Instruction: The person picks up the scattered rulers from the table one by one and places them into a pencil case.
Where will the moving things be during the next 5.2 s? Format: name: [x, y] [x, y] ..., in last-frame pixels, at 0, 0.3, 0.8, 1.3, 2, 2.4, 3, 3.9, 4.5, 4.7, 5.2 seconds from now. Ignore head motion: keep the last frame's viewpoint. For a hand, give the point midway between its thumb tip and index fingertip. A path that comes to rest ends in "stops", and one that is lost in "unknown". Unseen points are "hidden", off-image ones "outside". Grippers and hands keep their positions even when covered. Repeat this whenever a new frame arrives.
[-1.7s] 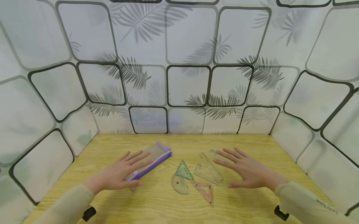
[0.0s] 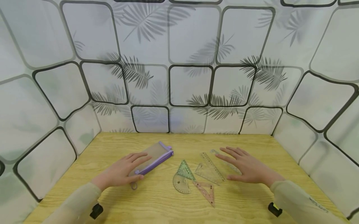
mesh pencil case with purple zipper: [150, 160] [150, 160] [150, 160] [150, 160] [150, 160] [148, 160] [147, 161] [142, 165] [140, 167] stops
left hand: [147, 166] [147, 166] [147, 168] [143, 167] [141, 171] [138, 171] [133, 171] [127, 176] [129, 179] [129, 180] [131, 178]

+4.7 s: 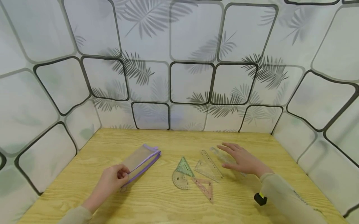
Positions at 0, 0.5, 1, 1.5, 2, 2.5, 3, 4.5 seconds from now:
mesh pencil case with purple zipper: [139, 164] [138, 164] [138, 165] [138, 166] [139, 166] [138, 167] [136, 169] [139, 171]
left hand: [128, 176] [131, 173] [133, 174] [135, 176] [135, 175] [135, 176] [135, 177] [139, 177]

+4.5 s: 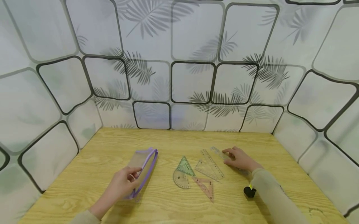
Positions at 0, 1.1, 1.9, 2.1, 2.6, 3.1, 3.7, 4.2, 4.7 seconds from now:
frosted translucent straight ruler: [227, 159] [227, 159] [227, 159] [227, 159] [228, 159] [225, 158] [214, 162] [208, 163] [201, 166]
right hand: [222, 156] [222, 156] [223, 156] [224, 156] [223, 153] [219, 152] [208, 155] [203, 156] [196, 158]

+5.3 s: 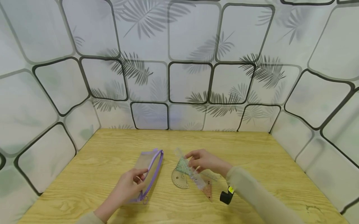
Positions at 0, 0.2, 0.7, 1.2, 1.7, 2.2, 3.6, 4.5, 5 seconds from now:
frosted translucent straight ruler: [190, 169] [187, 169] [181, 171] [174, 173] [168, 172] [164, 174] [155, 178] [163, 176] [163, 176]
right hand: [186, 160] [184, 161] [178, 163] [172, 164] [168, 163] [163, 163] [156, 166] [160, 166] [163, 167]

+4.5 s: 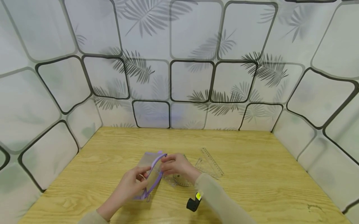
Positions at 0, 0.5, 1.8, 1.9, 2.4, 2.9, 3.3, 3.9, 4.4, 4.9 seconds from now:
frosted translucent straight ruler: [164, 174] [164, 174] [164, 175] [164, 175] [164, 176] [165, 177] [163, 176] [160, 177] [156, 178] [154, 178]
right hand: [161, 164] [164, 166] [165, 175] [165, 175] [166, 175] [165, 173] [164, 172] [161, 173] [158, 172] [156, 171]

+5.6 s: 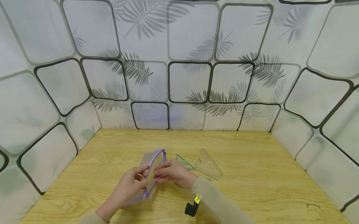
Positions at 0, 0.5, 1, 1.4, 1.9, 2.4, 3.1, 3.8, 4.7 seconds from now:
right hand: [155, 171] [158, 170] [163, 167] [168, 165] [177, 159] [185, 157] [196, 155] [205, 156] [209, 158]

